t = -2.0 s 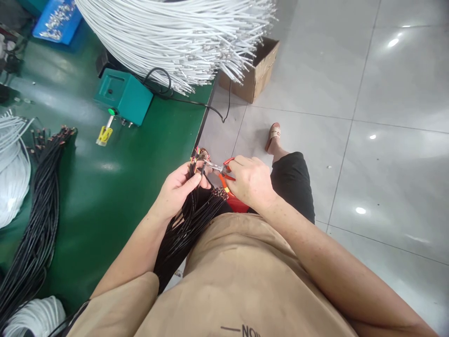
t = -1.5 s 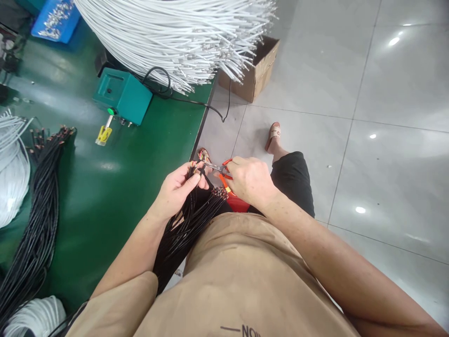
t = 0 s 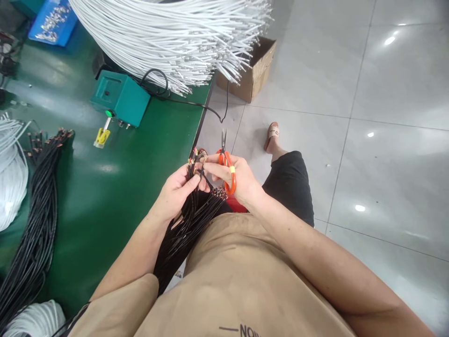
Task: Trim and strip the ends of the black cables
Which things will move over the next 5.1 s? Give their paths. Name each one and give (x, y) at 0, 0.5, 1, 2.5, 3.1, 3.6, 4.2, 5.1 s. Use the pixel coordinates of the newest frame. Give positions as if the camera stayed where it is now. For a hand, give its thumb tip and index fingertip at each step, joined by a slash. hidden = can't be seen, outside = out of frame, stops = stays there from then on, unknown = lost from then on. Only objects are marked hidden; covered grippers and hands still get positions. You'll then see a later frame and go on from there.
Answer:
red-handled scissors: (227, 168) (241, 158) (229, 173) (229, 159) (231, 161) (228, 166) (217, 177) (217, 179)
left hand: (201, 176)/(204, 173) (203, 179)/(205, 167) (205, 184)/(201, 161) (201, 174)/(202, 169) (198, 174)/(197, 169) (199, 175)/(199, 172) (198, 174)/(196, 168) (199, 176)/(198, 168)
right hand: (203, 164)/(203, 169) (221, 151)/(222, 155) (212, 169)/(212, 175) (212, 159)/(207, 162) (213, 156)/(210, 154) (212, 161)/(208, 160) (214, 173)/(216, 178) (212, 178)/(221, 176)

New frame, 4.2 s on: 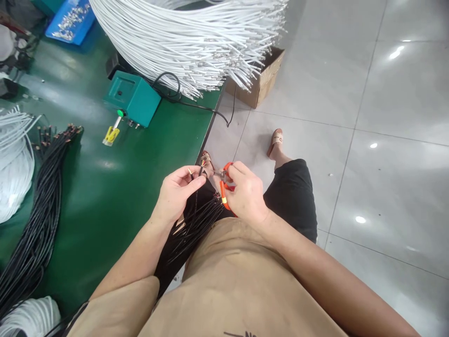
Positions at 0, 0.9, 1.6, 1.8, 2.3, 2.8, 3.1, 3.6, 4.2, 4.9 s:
right hand: (220, 178)/(223, 183) (218, 182)/(226, 181) (213, 182)/(230, 190) (213, 176)/(236, 189) (219, 177)/(234, 189) (220, 181)/(231, 191) (223, 184)/(228, 190) (222, 184)/(225, 186) (227, 182)/(229, 184) (218, 180)/(231, 187)

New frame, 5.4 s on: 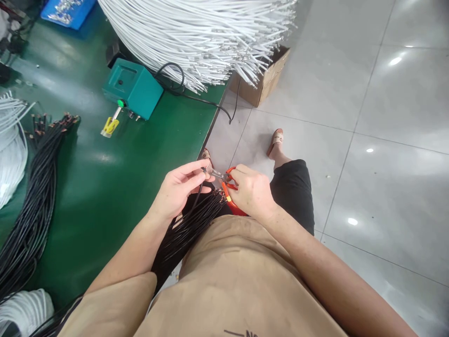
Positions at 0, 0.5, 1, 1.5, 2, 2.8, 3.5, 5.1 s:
red-handled scissors: (226, 181) (225, 181) (229, 183) (237, 169) (221, 165) (80, 133) (89, 83) (89, 83)
large bundle of black cables: (185, 230) (185, 231) (186, 230) (15, 234) (15, 234) (15, 234) (15, 234) (96, 318)
left hand: (207, 175)/(208, 163) (207, 175)/(210, 163) (208, 177)/(212, 166) (203, 167)/(202, 152) (164, 157)/(165, 143) (42, 127)/(54, 121) (49, 83)/(47, 86) (139, 305)/(152, 250)
right hand: (227, 180)/(232, 184) (229, 180)/(233, 181) (222, 180)/(237, 188) (229, 170)/(243, 167) (213, 169)/(225, 169) (122, 151)/(112, 142) (144, 149)/(143, 157) (184, 285)/(133, 247)

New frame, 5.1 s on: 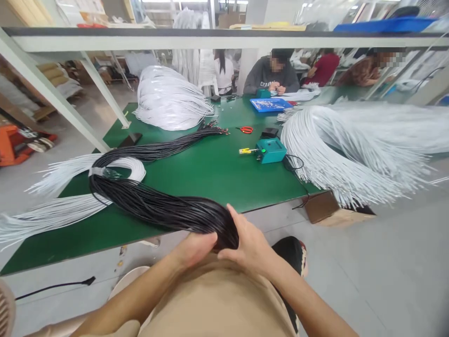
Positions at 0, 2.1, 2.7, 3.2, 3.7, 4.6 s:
red-handled scissors: (245, 129) (242, 126) (227, 124) (162, 131) (153, 139) (153, 139)
large bundle of black cables: (168, 211) (210, 174) (210, 174) (210, 174) (210, 174) (177, 182)
teal wire-twisting machine with yellow clip: (271, 150) (271, 150) (271, 150) (270, 149) (269, 156) (270, 182)
left hand: (219, 228)/(227, 216) (169, 170)/(170, 159) (194, 137)/(197, 139) (162, 131)/(165, 128) unknown
right hand: (221, 252)/(227, 204) (239, 127)/(240, 127) (228, 127)/(228, 127) (246, 146)/(243, 133) (269, 161)/(261, 140) (273, 190)/(260, 165)

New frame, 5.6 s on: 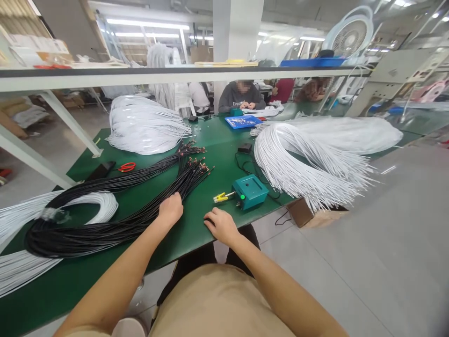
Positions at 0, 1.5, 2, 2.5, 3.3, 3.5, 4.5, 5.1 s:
small handful of black cables: hidden (195, 203) (205, 201) stops
left hand: (183, 202)/(181, 198) (206, 206)/(201, 205) (211, 206)/(210, 196) (213, 202)/(213, 195) (217, 200)/(214, 199) (216, 200)/(214, 199) (212, 199)/(211, 195) (215, 201)/(211, 196)
right hand: (205, 220)/(206, 219) (210, 196)/(205, 201) (210, 196)/(210, 201) (218, 195)/(217, 200) (225, 193)/(225, 196) (226, 188)/(227, 183) (213, 195)/(213, 199) (228, 193)/(225, 196)

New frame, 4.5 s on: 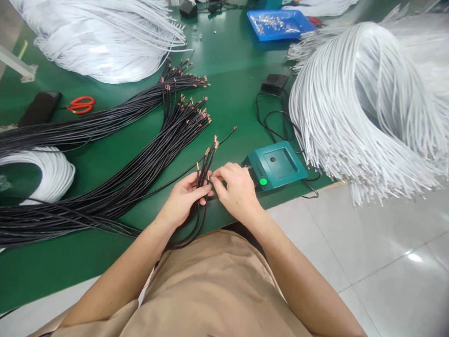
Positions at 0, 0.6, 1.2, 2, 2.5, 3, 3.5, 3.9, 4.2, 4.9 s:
left hand: (214, 186)/(213, 174) (218, 185)/(213, 173) (220, 187)/(216, 181) (215, 194)/(214, 177) (209, 188)/(210, 183) (208, 184)/(204, 172) (216, 187)/(217, 174) (216, 183)/(213, 173) (219, 181)/(213, 175) (218, 182)/(213, 177)
right hand: (215, 176)/(215, 181) (241, 172)/(235, 177) (249, 158)/(255, 140) (216, 185)/(218, 189) (214, 179)/(215, 187) (215, 178)/(212, 177) (219, 181)/(219, 184) (239, 173)/(234, 177) (238, 172)/(235, 177) (251, 160)/(251, 144)

